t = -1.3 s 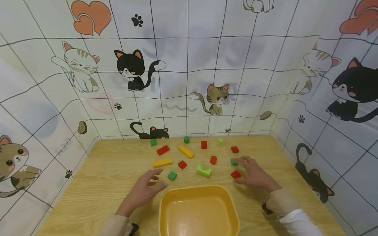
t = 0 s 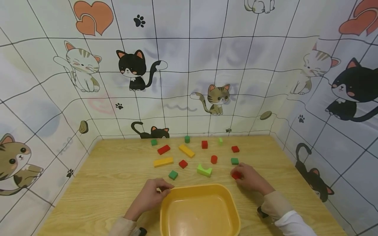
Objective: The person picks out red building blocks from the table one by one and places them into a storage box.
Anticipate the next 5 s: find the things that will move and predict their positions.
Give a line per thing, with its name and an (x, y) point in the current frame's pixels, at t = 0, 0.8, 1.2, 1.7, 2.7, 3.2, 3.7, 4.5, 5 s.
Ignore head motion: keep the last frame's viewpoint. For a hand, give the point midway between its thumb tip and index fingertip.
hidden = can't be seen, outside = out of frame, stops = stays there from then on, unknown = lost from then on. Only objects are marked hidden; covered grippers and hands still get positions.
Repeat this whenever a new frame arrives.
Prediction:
red square block: (236, 175) (235, 166) (227, 162) (211, 165) (181, 194) (175, 208) (178, 213) stops
right hand: (237, 178) (235, 169) (227, 165) (210, 168) (181, 199) (176, 214) (178, 218) (179, 222) (178, 219)

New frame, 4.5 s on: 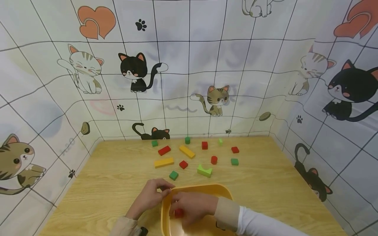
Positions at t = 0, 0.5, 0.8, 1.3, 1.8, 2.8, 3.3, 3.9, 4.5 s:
right hand: (179, 221) (179, 217) (181, 211) (190, 185) (203, 161) (223, 144) (229, 144) (231, 145) (235, 150)

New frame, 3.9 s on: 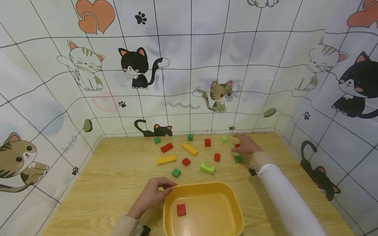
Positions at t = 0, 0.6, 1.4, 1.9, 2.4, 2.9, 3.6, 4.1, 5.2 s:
red square block: (237, 146) (238, 145) (237, 145) (238, 143) (237, 140) (230, 138) (214, 147) (205, 158) (194, 193)
right hand: (235, 142) (238, 148) (240, 148) (239, 144) (237, 141) (229, 141) (214, 150) (204, 162) (194, 197)

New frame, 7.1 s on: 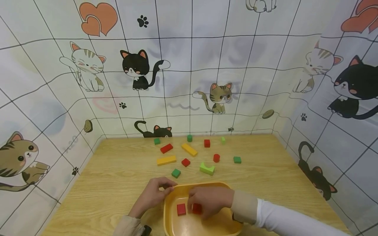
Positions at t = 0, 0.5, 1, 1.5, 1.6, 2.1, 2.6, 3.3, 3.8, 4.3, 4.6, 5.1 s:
red cylinder block: (216, 158) (216, 158) (216, 158) (216, 158) (216, 158) (216, 158) (216, 158) (216, 157) (217, 157) (218, 154) (217, 151) (211, 150)
right hand: (198, 216) (195, 213) (194, 194) (204, 163) (206, 159) (211, 150) (213, 154) (216, 160) (218, 161) (218, 158) (216, 154) (210, 154)

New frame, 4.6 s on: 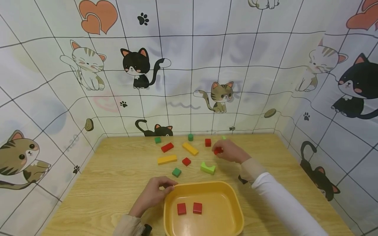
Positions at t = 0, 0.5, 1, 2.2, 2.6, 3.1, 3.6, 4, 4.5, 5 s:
red cylinder block: (218, 150) (211, 150) (199, 159) (183, 208) (184, 220) (185, 228) (186, 231) (186, 229) stops
right hand: (217, 154) (211, 153) (198, 165) (184, 216) (184, 227) (186, 235) outside outside (184, 223) (187, 190)

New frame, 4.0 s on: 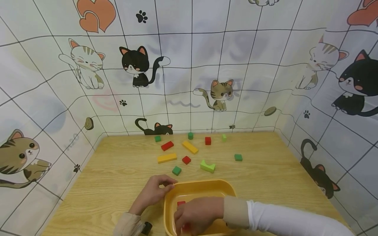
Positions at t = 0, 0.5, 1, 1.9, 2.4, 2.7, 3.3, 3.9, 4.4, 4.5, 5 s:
right hand: (186, 235) (184, 221) (186, 188) (201, 141) (205, 136) (205, 136) (207, 141) (207, 144) (209, 144) (210, 143) (211, 138)

